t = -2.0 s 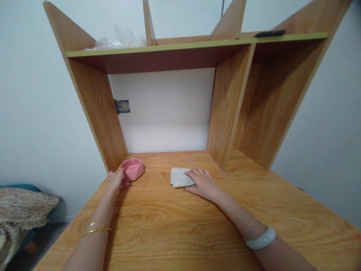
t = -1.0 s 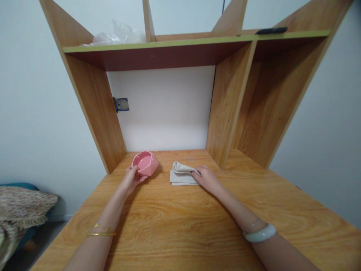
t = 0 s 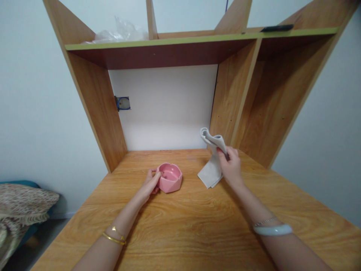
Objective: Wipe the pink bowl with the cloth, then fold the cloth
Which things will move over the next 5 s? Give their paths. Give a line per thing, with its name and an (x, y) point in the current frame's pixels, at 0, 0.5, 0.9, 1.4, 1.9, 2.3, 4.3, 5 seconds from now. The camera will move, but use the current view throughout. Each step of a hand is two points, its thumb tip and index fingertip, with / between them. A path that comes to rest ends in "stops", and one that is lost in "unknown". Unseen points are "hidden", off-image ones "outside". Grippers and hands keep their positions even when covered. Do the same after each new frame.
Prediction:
pink bowl: (170, 177) (171, 181) (169, 175) (176, 178) (177, 181) (176, 180) (182, 172) (179, 174)
light grey cloth: (213, 158) (178, 173) (185, 179) (191, 185) (191, 184) (195, 182) (195, 184) (194, 179)
left hand: (163, 172)/(160, 173) (166, 172)/(162, 169) (172, 175)/(166, 166) (178, 182)/(175, 166) (179, 185)/(178, 167) (178, 181)/(175, 167) (184, 189)/(174, 175) (183, 188)/(172, 166)
right hand: (219, 151)/(216, 151) (186, 177)/(181, 172) (181, 178)/(187, 171) (186, 180)/(189, 164) (187, 175)/(191, 159) (179, 190)/(187, 165) (185, 172)/(196, 160) (189, 169)/(201, 153)

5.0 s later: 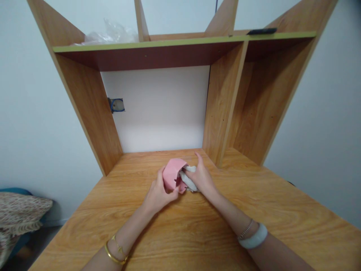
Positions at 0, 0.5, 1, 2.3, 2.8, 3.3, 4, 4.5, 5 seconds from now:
pink bowl: (174, 174) (172, 179) (173, 169) (174, 168) (173, 171) (171, 173) (175, 177) (172, 178) (176, 166)
light grey cloth: (190, 179) (187, 185) (187, 180) (188, 180) (185, 185) (184, 185) (188, 186) (185, 187) (185, 182)
left hand: (178, 188)/(167, 167) (174, 189)/(166, 163) (181, 187)/(161, 162) (172, 180)/(158, 159) (177, 189)/(164, 165) (174, 187)/(162, 163) (177, 192)/(168, 164) (173, 186)/(162, 162) (179, 187)/(162, 162)
right hand: (184, 169)/(196, 153) (182, 175)/(185, 158) (184, 170)/(187, 157) (186, 168)/(189, 156) (176, 175)/(183, 162) (180, 175)/(186, 159) (182, 174)/(190, 156) (183, 177)/(183, 159) (183, 169)/(184, 160)

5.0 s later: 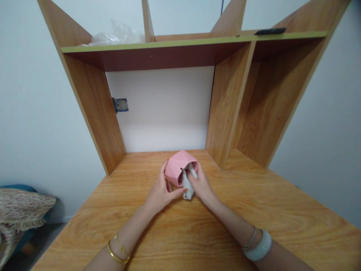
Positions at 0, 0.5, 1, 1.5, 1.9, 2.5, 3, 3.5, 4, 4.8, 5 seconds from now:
pink bowl: (179, 167) (179, 174) (175, 179) (177, 167) (178, 173) (175, 178) (177, 182) (178, 169) (177, 173) (177, 182) (173, 179)
light grey cloth: (188, 183) (191, 188) (189, 188) (188, 186) (191, 189) (188, 191) (191, 190) (190, 187) (191, 188) (189, 182) (190, 177)
left hand: (183, 188)/(166, 162) (182, 190)/(171, 163) (174, 183)/(165, 162) (182, 184)/(166, 163) (179, 187)/(169, 162) (174, 187)/(167, 164) (177, 192)/(171, 167) (175, 180)/(162, 158) (181, 188)/(169, 164) (177, 184)/(173, 172) (169, 177)/(168, 173)
right hand: (187, 170)/(187, 161) (185, 173)/(196, 158) (187, 177)/(189, 159) (187, 172)/(186, 161) (183, 175)/(191, 162) (184, 177)/(189, 160) (187, 178)/(190, 157) (189, 172)/(191, 157) (186, 174)/(194, 159) (188, 173)/(193, 155) (189, 170)/(194, 155)

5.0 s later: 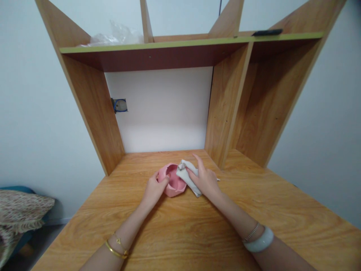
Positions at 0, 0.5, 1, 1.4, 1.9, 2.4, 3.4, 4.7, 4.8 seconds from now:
pink bowl: (172, 179) (167, 171) (163, 166) (167, 168) (181, 170) (193, 169) (206, 168) stops
light grey cloth: (189, 177) (198, 181) (177, 204) (175, 216) (175, 216) (175, 216) (175, 216) (173, 208) (172, 204)
left hand: (169, 176)/(168, 173) (158, 168)/(160, 177) (155, 166)/(157, 175) (162, 168)/(161, 173) (174, 176)/(170, 168) (174, 178)/(178, 184) (175, 180)/(176, 189) (166, 190)/(173, 177) (163, 184)/(168, 169)
right hand: (189, 170)/(193, 155) (204, 169)/(204, 162) (180, 183)/(178, 179) (183, 170)/(183, 163) (190, 173)/(185, 163) unknown

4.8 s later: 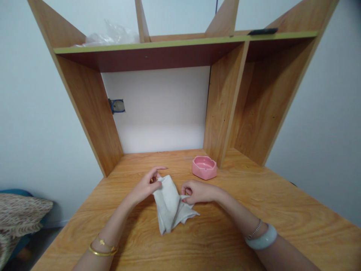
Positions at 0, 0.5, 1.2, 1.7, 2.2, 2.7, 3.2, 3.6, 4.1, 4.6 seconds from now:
light grey cloth: (171, 204) (169, 186) (172, 187) (175, 185) (172, 186) (171, 182) (170, 186) (169, 186) (174, 188) (183, 188)
left hand: (161, 185)/(166, 169) (141, 171)/(133, 158) (149, 198)/(153, 188) (144, 183)/(146, 181) (140, 171)/(142, 170) (141, 166)/(142, 164) (141, 175)/(143, 175) (141, 178)/(143, 181) (152, 183)/(160, 182) (164, 197)/(175, 196)
right hand: (186, 203)/(185, 199) (195, 187)/(195, 185) (197, 192)/(192, 183) (193, 169)/(192, 170) (194, 174)/(192, 173) (195, 170)/(194, 168) (195, 190)/(190, 186) (192, 198)/(191, 192) (197, 185)/(197, 183) (202, 173)/(203, 173)

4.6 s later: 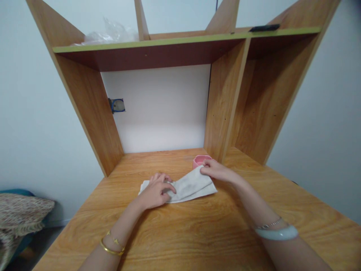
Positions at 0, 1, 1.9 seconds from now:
light grey cloth: (183, 187) (169, 197) (180, 196)
left hand: (165, 196)/(176, 195) (151, 183)/(154, 186) (146, 175)/(149, 178)
right hand: (203, 172)/(204, 172) (153, 193)/(154, 182) (192, 190)/(199, 190)

